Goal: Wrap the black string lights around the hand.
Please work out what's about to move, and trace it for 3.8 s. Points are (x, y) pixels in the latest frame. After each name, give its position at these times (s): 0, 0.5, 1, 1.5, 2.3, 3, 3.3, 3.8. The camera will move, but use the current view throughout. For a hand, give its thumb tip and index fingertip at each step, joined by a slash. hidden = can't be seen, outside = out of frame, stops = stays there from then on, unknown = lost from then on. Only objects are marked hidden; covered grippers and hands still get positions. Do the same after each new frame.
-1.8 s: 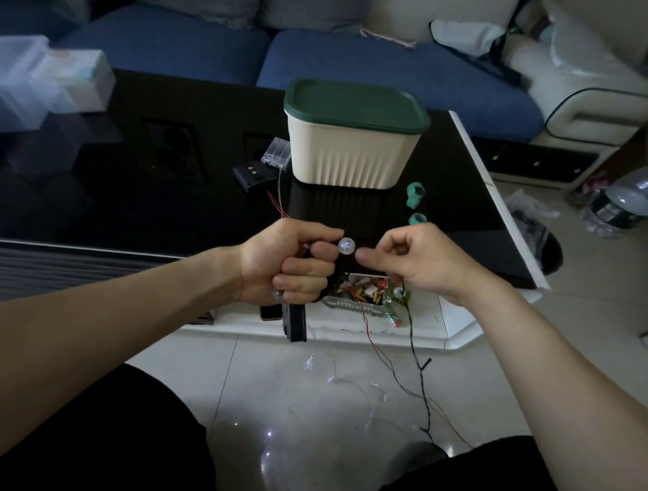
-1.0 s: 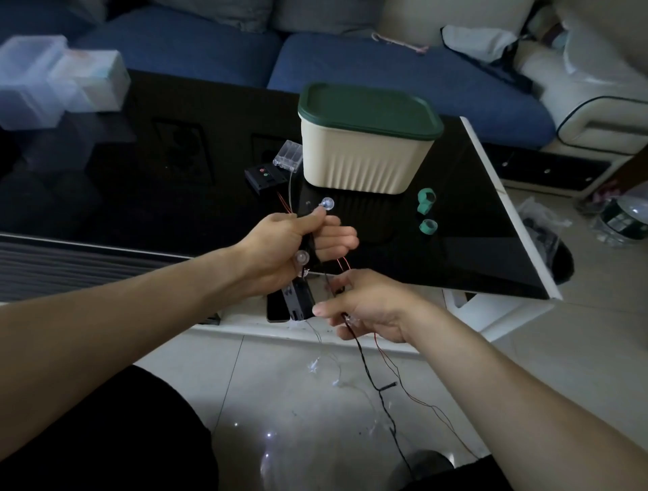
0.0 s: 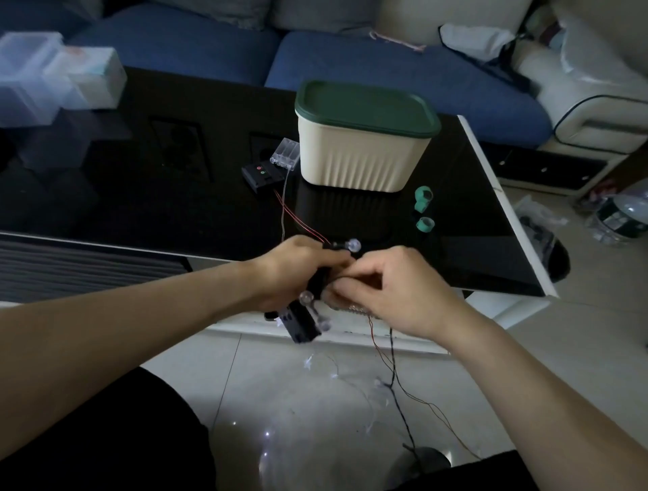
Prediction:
black string lights with clear globe bulbs: (319, 281) (342, 295) (324, 266) (316, 241) (326, 309) (322, 266) (323, 254) (320, 239)
left hand: (350, 254)/(355, 278) (379, 280)/(365, 326) (345, 236)/(319, 255) (325, 222)/(352, 226) (362, 322)/(352, 336) (342, 239)/(345, 270) (342, 226)/(359, 244) (332, 194)/(358, 219)
right hand: (334, 281)/(326, 285) (363, 283)/(373, 265) (359, 262)/(362, 296) (341, 295)/(335, 315) (345, 291)/(355, 284) (351, 299)/(348, 298) (372, 270)/(375, 285) (357, 279)/(352, 299)

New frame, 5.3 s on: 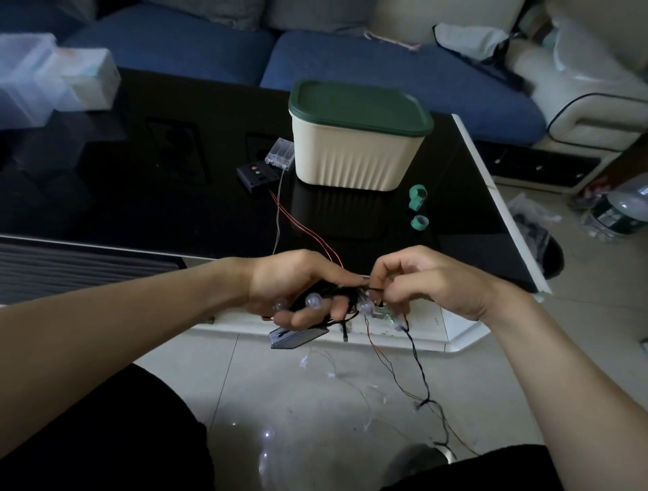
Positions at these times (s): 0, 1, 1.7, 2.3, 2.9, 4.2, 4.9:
black string lights with clear globe bulbs: (324, 296) (300, 227) (328, 284) (323, 287) (331, 275) (328, 283) (318, 285)
left hand: (360, 281)/(334, 318) (294, 184)/(317, 207) (363, 250)/(374, 292) (360, 271)/(344, 301) (354, 254)/(326, 284) (362, 241)/(367, 291) (343, 252)/(340, 289)
right hand: (382, 296)/(375, 300) (356, 314)/(350, 328) (344, 286)/(342, 285) (357, 297)/(366, 290) (362, 254)/(365, 285) (339, 289)/(348, 283) (360, 317)/(367, 323)

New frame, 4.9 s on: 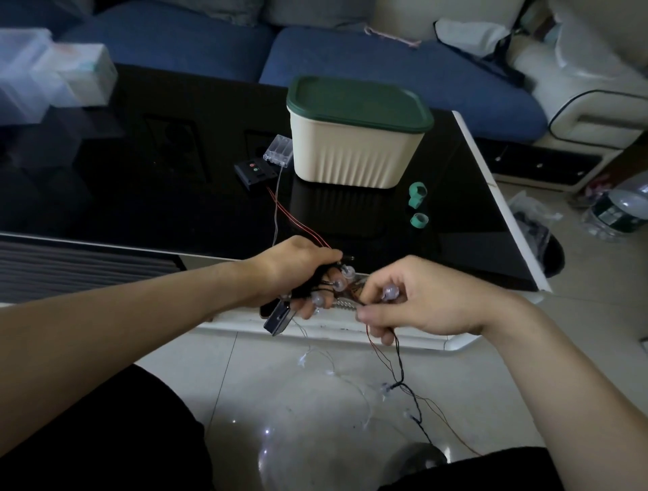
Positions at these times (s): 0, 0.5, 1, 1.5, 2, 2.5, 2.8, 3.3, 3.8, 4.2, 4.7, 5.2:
black string lights with clear globe bulbs: (316, 283) (324, 289) (328, 290) (292, 236) (309, 247) (323, 288) (326, 291) (326, 292) (321, 267) (318, 262) (317, 262) (303, 235)
left hand: (341, 250)/(338, 287) (364, 256)/(330, 303) (362, 255)/(341, 292) (304, 195)/(297, 212) (320, 213)/(330, 223) (351, 259)/(343, 289) (359, 258)/(341, 306) (375, 278)/(342, 319) (333, 243)/(315, 266) (334, 230)/(312, 261) (341, 228)/(340, 266) (315, 204)/(322, 208)
right hand: (358, 316)/(365, 321) (359, 273)/(359, 268) (362, 259)/(354, 251) (364, 273)/(360, 296) (335, 304)/(335, 320) (328, 303)/(341, 291) (356, 294)/(356, 266) (345, 272)/(355, 265) (373, 241)/(370, 268) (360, 252)/(361, 258) (348, 255)/(354, 268) (357, 291)/(355, 311)

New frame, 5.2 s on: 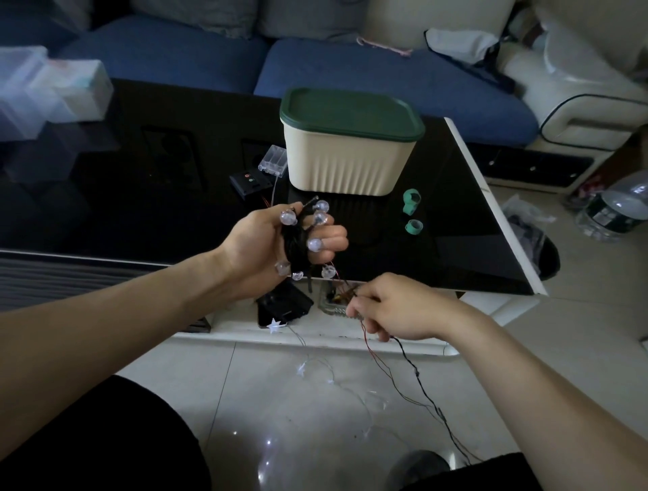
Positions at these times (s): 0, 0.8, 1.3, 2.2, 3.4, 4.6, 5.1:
black string lights with clear globe bulbs: (298, 245) (324, 288) (318, 296) (313, 277) (325, 294) (324, 304) (326, 312)
left hand: (309, 214)/(315, 219) (345, 252)/(358, 292) (349, 263)/(334, 307) (342, 246)/(320, 271) (360, 261)/(362, 308) (361, 261)/(365, 316) (368, 283)/(376, 324)
right hand: (353, 299)/(351, 319) (337, 304)/(343, 309) (352, 304)/(361, 294) (378, 251)/(378, 293) (325, 299)/(362, 284) (347, 270)/(354, 291) (344, 269)/(348, 292)

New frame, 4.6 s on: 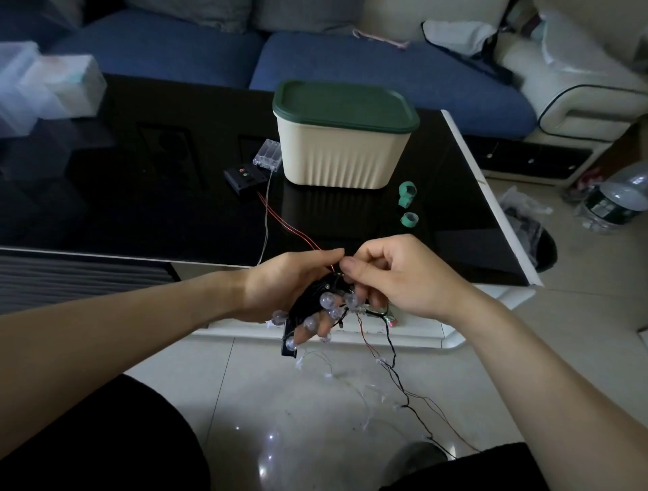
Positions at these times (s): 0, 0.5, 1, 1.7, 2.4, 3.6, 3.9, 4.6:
black string lights with clear globe bulbs: (317, 297) (319, 305) (312, 292) (312, 264) (303, 248) (315, 287) (314, 284) (311, 297)
left hand: (353, 253)/(359, 309) (361, 274)/(369, 315) (333, 269)/(315, 298) (324, 235)/(311, 257) (303, 201)/(298, 234) (347, 261)/(335, 285) (353, 260)/(356, 291) (357, 283)/(343, 308)
right hand: (340, 262)/(347, 283) (337, 262)/(341, 284) (351, 263)/(359, 282) (348, 269)/(347, 283) (359, 254)/(367, 283) (332, 300)/(342, 304) (315, 289)/(358, 278) (352, 286)/(355, 274)

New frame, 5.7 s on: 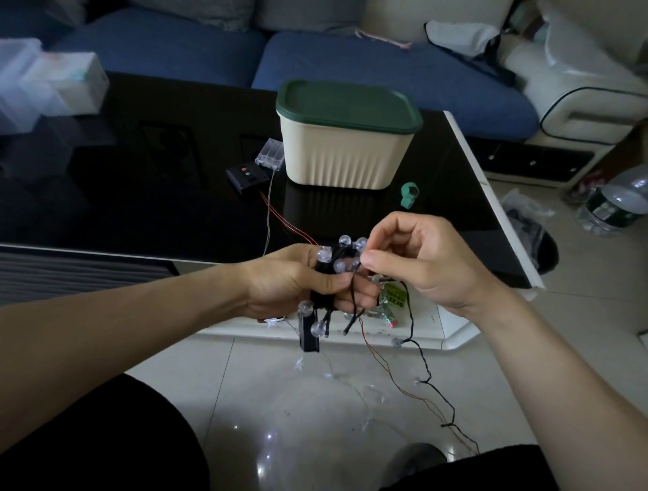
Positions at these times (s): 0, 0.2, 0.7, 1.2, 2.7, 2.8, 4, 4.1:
black string lights with clear globe bulbs: (324, 289) (326, 283) (321, 279) (312, 275) (313, 258) (319, 268) (326, 289) (325, 287)
left hand: (350, 283)/(372, 282) (355, 271)/(376, 268) (353, 247)/(365, 279) (345, 235)/(345, 273) (329, 232)/(340, 250) (334, 240)/(342, 262) (358, 304)/(355, 316) (358, 298)/(362, 313)
right hand: (360, 262)/(366, 252) (360, 255)/(369, 247) (344, 260)/(359, 252) (338, 240)/(367, 244) (335, 299)/(320, 302) (333, 298)/(319, 299) (328, 286)/(345, 271) (329, 284)/(345, 263)

